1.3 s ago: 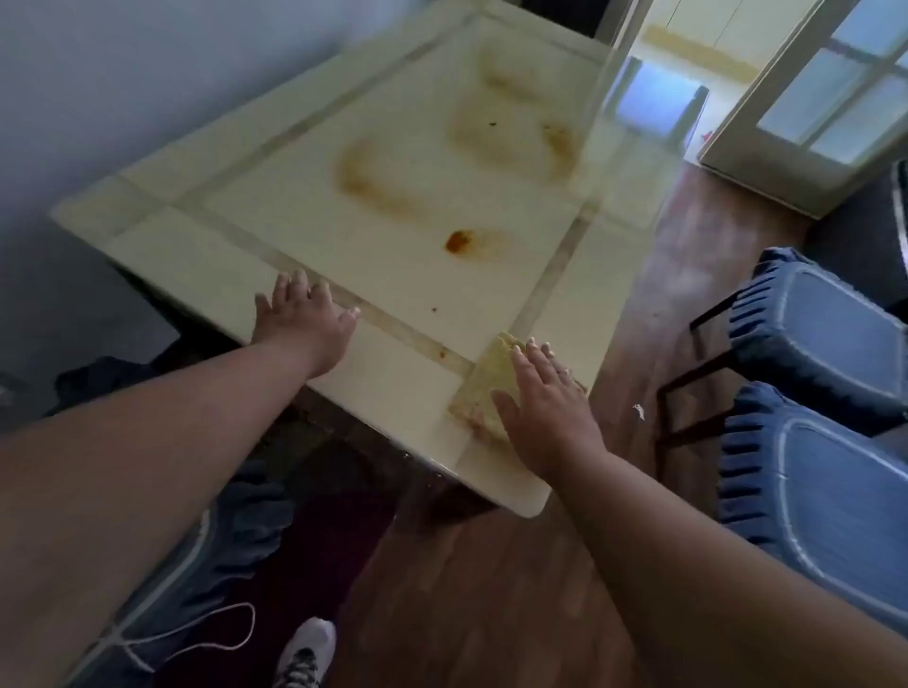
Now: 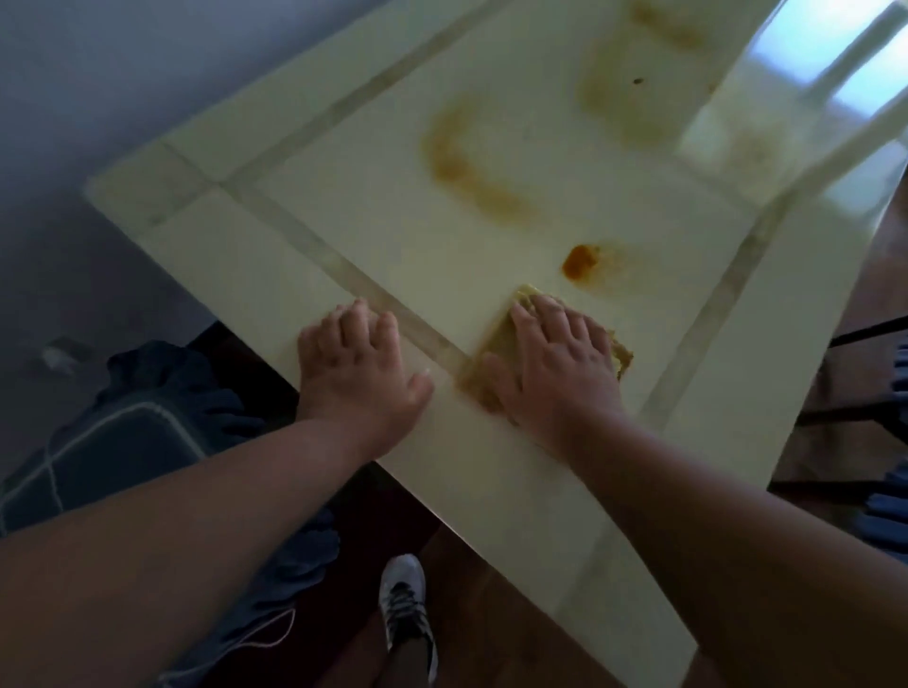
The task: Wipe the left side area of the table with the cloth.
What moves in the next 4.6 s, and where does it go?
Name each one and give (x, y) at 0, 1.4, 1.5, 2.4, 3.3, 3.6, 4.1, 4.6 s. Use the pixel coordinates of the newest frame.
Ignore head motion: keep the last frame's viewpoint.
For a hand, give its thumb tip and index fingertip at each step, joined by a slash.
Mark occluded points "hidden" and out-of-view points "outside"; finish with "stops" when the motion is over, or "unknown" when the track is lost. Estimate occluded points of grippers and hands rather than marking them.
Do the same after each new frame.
yellow cleaning cloth: (545, 360) (298, 108) (297, 108) (409, 166) (572, 270) (628, 303) (735, 378) (742, 408)
left hand: (421, 362)/(383, 316) (271, 191)/(228, 152) (272, 192)/(229, 152) (285, 192)/(236, 158) (473, 251)/(428, 211) (500, 245)/(454, 208) (502, 265)/(451, 226) (500, 267)/(450, 229)
right hand: (485, 351)/(517, 298) (237, 99)/(262, 55) (235, 96)/(261, 50) (360, 150)/(392, 99) (525, 250)/(565, 198) (582, 282)/(622, 229) (682, 348)/(723, 292) (692, 380)/(735, 329)

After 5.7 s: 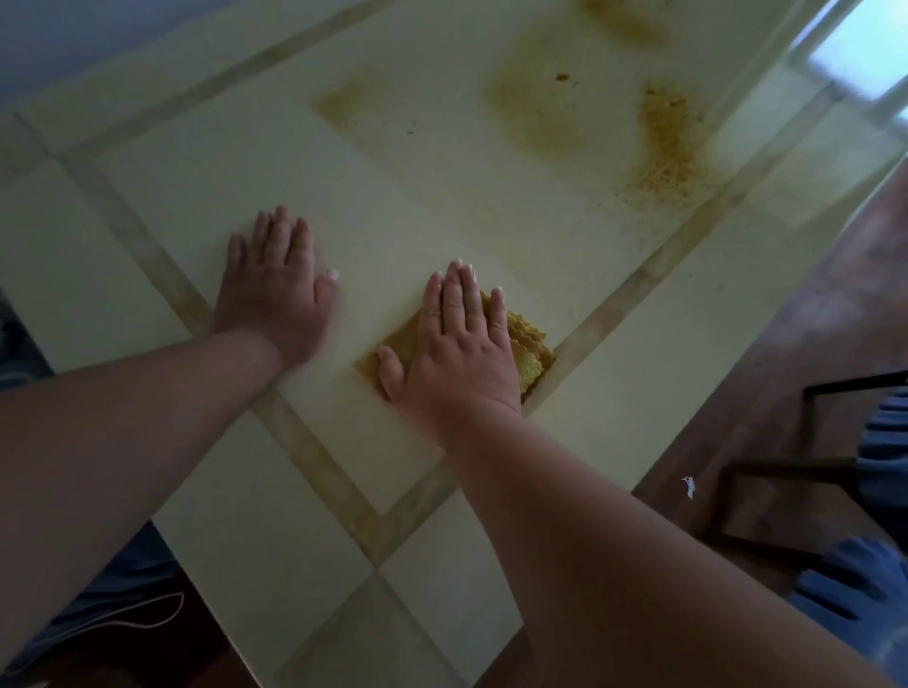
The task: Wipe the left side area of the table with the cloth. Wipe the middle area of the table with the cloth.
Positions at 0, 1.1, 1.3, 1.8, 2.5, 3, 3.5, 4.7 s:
yellow cleaning cloth: (458, 362) (565, 298) (516, 260) (432, 184) (309, 62) (288, 30) (343, 64) (622, 310)
left hand: (329, 274)/(292, 225) (323, 274)/(290, 227) (321, 275)/(286, 230) (208, 67)/(177, 54) (211, 61)/(186, 35) (215, 72)/(188, 40) (209, 58)/(187, 28) (497, 220)/(461, 174)
right hand: (387, 341)/(444, 272) (502, 264)/(567, 219) (457, 224)/(522, 182) (375, 153)/(439, 113) (251, 34)/outside outside (290, 34)/(341, 1) (574, 276)/(634, 229)

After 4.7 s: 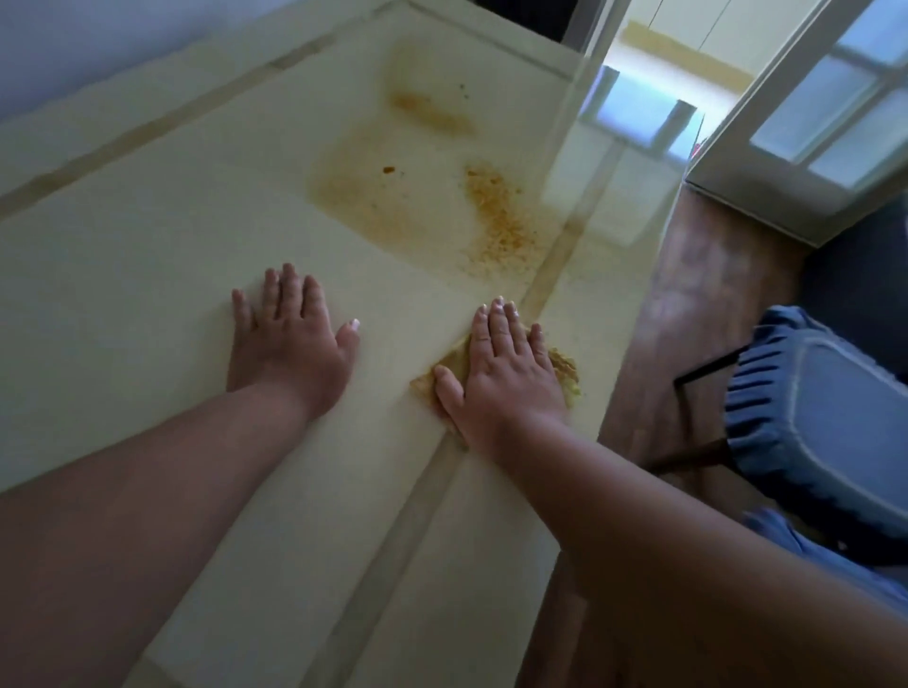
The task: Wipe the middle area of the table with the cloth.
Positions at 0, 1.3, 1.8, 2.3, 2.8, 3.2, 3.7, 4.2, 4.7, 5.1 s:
yellow cleaning cloth: (497, 383) (486, 283) (454, 256) (408, 229) (343, 189) (271, 150) (198, 103) (248, 122) (344, 162) (419, 193)
left hand: (351, 320)/(303, 278) (344, 327)/(295, 285) (347, 326)/(299, 280) (349, 325)/(302, 281) (163, 172)/(105, 157) (159, 169)/(101, 150) (162, 175)/(104, 151) (165, 168)/(108, 146) (163, 176)/(104, 155) (323, 187)/(286, 162)
right hand: (442, 362)/(487, 303) (429, 256)/(465, 213) (396, 234)/(431, 188) (347, 210)/(379, 163) (281, 172)/(315, 128) (206, 130)/(242, 88) (138, 83)/(174, 48) (189, 99)/(224, 62) (291, 144)/(323, 103) (372, 178)/(397, 134)

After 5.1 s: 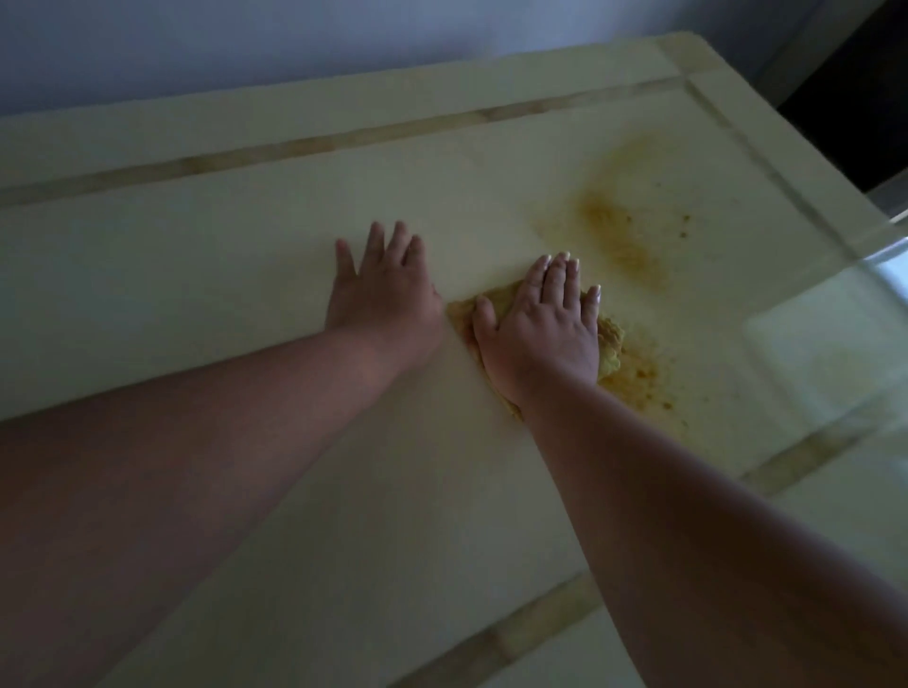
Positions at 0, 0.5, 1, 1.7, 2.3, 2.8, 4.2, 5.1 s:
yellow cleaning cloth: (536, 338) (650, 468) (767, 593) (770, 570) (648, 374) (592, 287) (512, 116) (638, 246)
left hand: (424, 286)/(408, 236) (490, 318)/(452, 272) (495, 318)/(451, 269) (495, 320)/(451, 262) (488, 324)/(451, 268) (485, 284)/(457, 244) (435, 157)/(403, 120) (554, 206)/(530, 166)
right hand: (487, 298)/(554, 255) (594, 417)/(661, 362) (702, 536)/(767, 471) (697, 515)/(765, 455) (594, 329)/(649, 284) (541, 245)/(596, 206) (474, 83)/(519, 56) (601, 212)/(649, 175)

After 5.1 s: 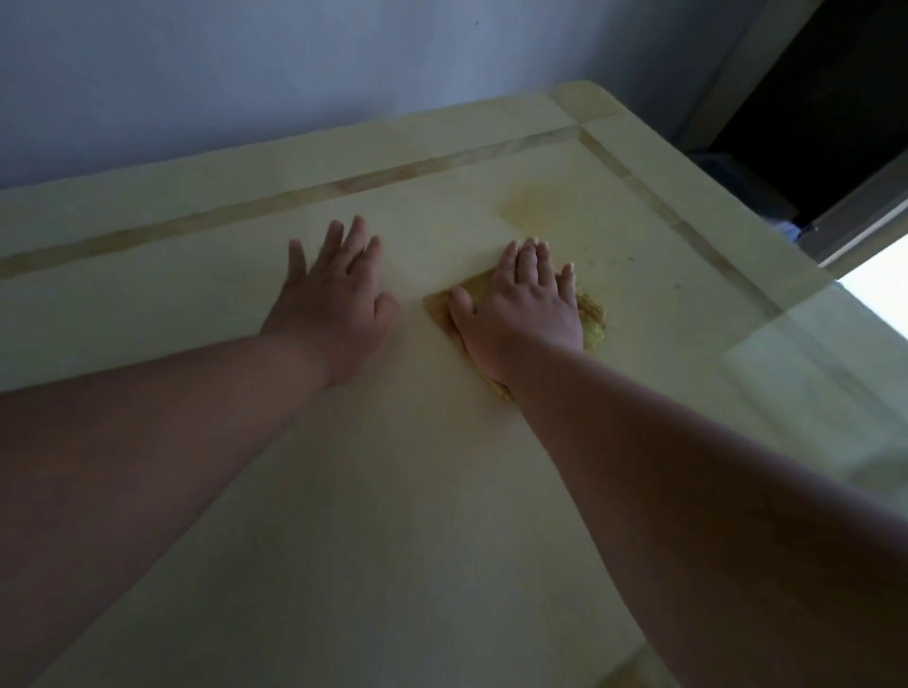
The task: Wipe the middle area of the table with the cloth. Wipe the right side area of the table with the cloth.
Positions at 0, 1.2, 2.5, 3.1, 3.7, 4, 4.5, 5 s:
yellow cleaning cloth: (516, 321) outside (731, 437) (647, 336) (553, 232) (513, 187) (487, 148) (538, 151)
left hand: (387, 291)/(371, 241) (591, 418)/(554, 350) (579, 411)/(548, 347) (461, 230)/(436, 211) (435, 215)/(401, 177) (433, 222)/(400, 187) stops
right hand: (461, 287)/(521, 238) (761, 625)/(812, 523) (663, 387)/(719, 335) (593, 288)/(647, 249) (502, 194)/(550, 162) (458, 150)/(513, 125) (436, 116)/(485, 90) (491, 117)/(536, 92)

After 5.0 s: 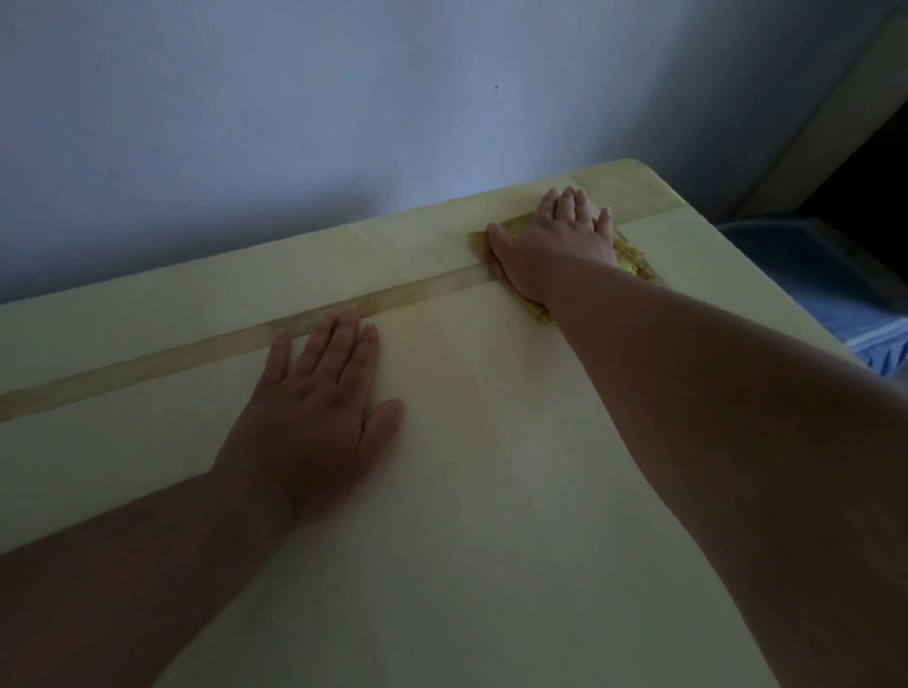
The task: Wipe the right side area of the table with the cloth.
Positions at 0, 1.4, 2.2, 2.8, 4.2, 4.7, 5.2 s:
yellow cleaning cloth: (562, 264) (632, 491) (781, 656) (816, 433) outside outside outside
left hand: (391, 400)/(363, 337) (393, 400)/(362, 330) (547, 515)/(510, 431) (552, 516)/(509, 423) (552, 515)/(505, 424) (621, 604)/(572, 491) outside/(556, 535)
right hand: (498, 225)/(562, 187) (554, 427)/(654, 376) (681, 599)/(755, 487) (743, 373)/(823, 325) (877, 597)/outside outside outside

